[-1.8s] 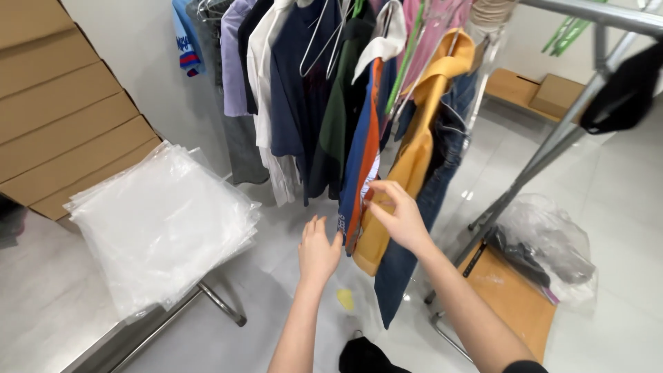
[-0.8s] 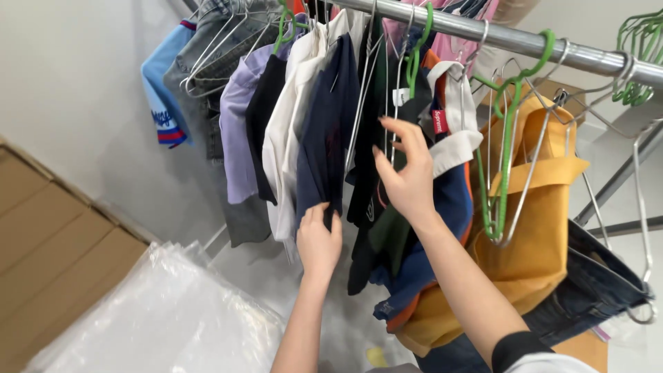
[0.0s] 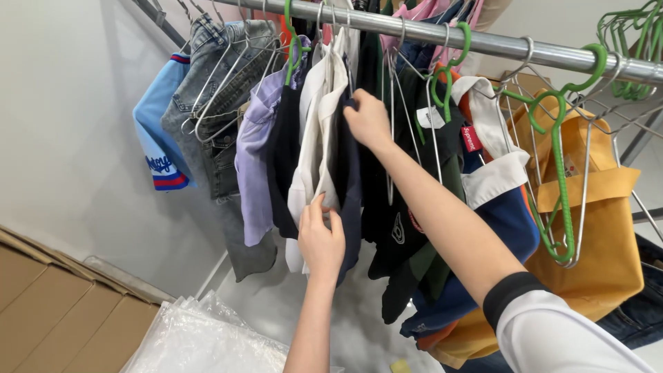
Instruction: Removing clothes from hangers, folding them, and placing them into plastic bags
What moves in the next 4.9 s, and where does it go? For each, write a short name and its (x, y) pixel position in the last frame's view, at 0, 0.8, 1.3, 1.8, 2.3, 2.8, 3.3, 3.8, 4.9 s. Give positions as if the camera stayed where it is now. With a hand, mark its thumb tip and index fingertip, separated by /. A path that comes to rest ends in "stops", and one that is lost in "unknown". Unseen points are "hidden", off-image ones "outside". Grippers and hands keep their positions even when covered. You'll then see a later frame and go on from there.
navy T-shirt with red print: (349, 186) (404, 253) (439, 315) (443, 317) (435, 315) (421, 313) (366, 312) (347, 289) (355, 284)
silver wire hanger: (349, 73) (407, 146) (424, 223) (438, 246) (448, 264) (459, 273) (489, 192) (397, 110) (358, 140)
left hand: (330, 211)/(324, 197) (343, 200)/(336, 194) (385, 211)/(374, 198) (361, 229)/(351, 217) (339, 234)/(339, 232) (336, 237)/(345, 234) (360, 254)/(362, 253) (362, 236)/(355, 233) (361, 219)/(349, 234)
right hand: (349, 107)/(350, 106) (421, 197)/(420, 196) (464, 265)/(466, 275) (491, 285)/(494, 296) (483, 288)/(487, 293) (476, 286)/(482, 298) (490, 183)/(488, 224) (386, 84)/(382, 101) (378, 292)/(384, 276)

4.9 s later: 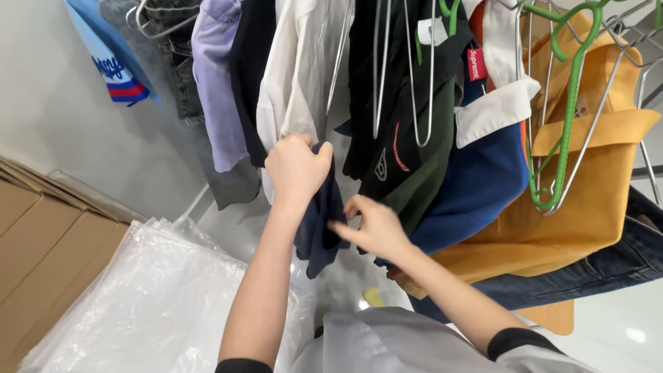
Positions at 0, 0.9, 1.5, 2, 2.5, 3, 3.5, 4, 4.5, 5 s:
navy T-shirt with red print: (321, 218) (403, 277) outside outside outside outside outside outside outside outside
left hand: (325, 149)/(311, 165) (381, 269)/(352, 275) outside outside outside outside outside outside outside outside
right hand: (336, 226)/(345, 211) (437, 207)/(433, 212) (468, 287)/(471, 296) outside outside outside outside outside outside outside

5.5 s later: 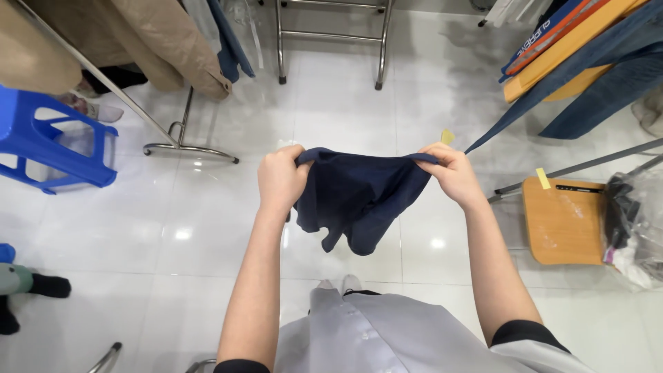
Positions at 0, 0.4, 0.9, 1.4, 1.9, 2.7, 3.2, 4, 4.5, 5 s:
navy T-shirt with red print: (357, 195) (350, 173) (307, 68) outside outside outside outside outside stops
left hand: (308, 160)/(305, 167) (300, 145)/(297, 153) (262, 32)/(256, 38) outside outside outside outside outside outside outside
right hand: (416, 162)/(418, 167) (405, 139)/(408, 146) (372, 30)/(372, 39) outside outside outside outside outside outside outside

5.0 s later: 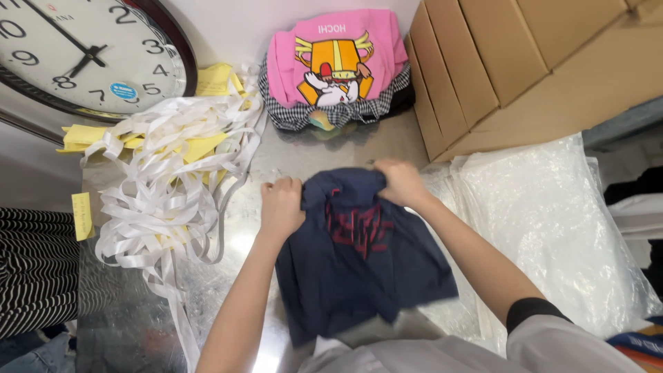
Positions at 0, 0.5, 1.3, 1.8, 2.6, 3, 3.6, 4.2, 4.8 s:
navy T-shirt with red print: (357, 249) (362, 243) (353, 223) (354, 227) (346, 231) (341, 214) (332, 38) (336, 36) (337, 43)
left hand: (294, 206)/(297, 191) (315, 243)/(304, 224) (318, 283)/(319, 254) (327, 246)/(287, 232) (319, 236)/(282, 235) (317, 221)/(295, 221) (305, 50)/(264, 22) (323, 46)/(312, 17) (321, 128)/(301, 110)
right hand: (379, 190)/(374, 176) (399, 211)/(400, 188) (405, 249)/(396, 229) (383, 212)/(406, 191) (378, 224)/(399, 216) (364, 206)/(377, 198) (375, 28)/(402, 15) (338, 39)/(360, 6) (372, 107)/(384, 73)

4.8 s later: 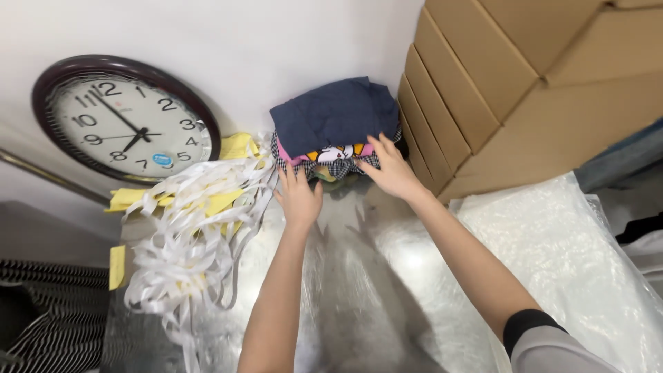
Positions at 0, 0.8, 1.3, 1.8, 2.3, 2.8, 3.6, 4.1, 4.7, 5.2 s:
left hand: (320, 183)/(303, 169) (347, 321)/(325, 304) outside outside outside outside outside outside outside outside
right hand: (358, 164)/(368, 137) (379, 303)/(384, 267) outside outside outside outside outside unknown

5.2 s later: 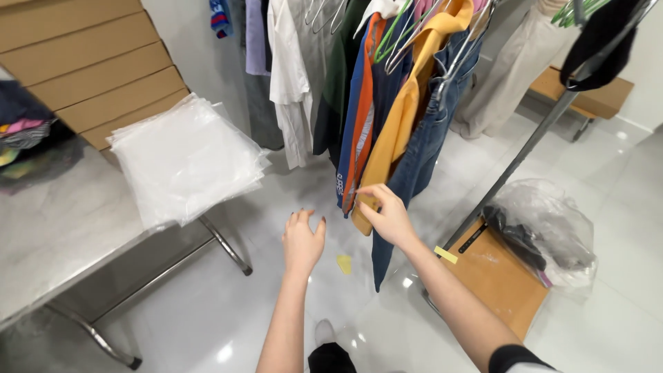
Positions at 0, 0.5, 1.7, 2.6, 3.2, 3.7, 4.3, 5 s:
lavender shorts: (256, 36) (256, 36) outside (285, 3) (272, 32) (270, 71) (287, 109) (293, 109)
silver wire hanger: hidden hidden hidden outside outside (255, 11) (257, 30) (252, 25)
left hand: (321, 219)/(314, 212) (282, 139)/(279, 135) outside outside (241, 37)/(238, 47) (226, 4)/(230, 10) (250, 36)/(247, 37) (220, 45)/(226, 49)
right hand: (359, 205)/(357, 191) (306, 120)/(304, 110) outside (281, 7)/(285, 0) (243, 3)/(248, 8) (250, 15)/(251, 21) (257, 39)/(258, 44) (258, 34)/(264, 41)

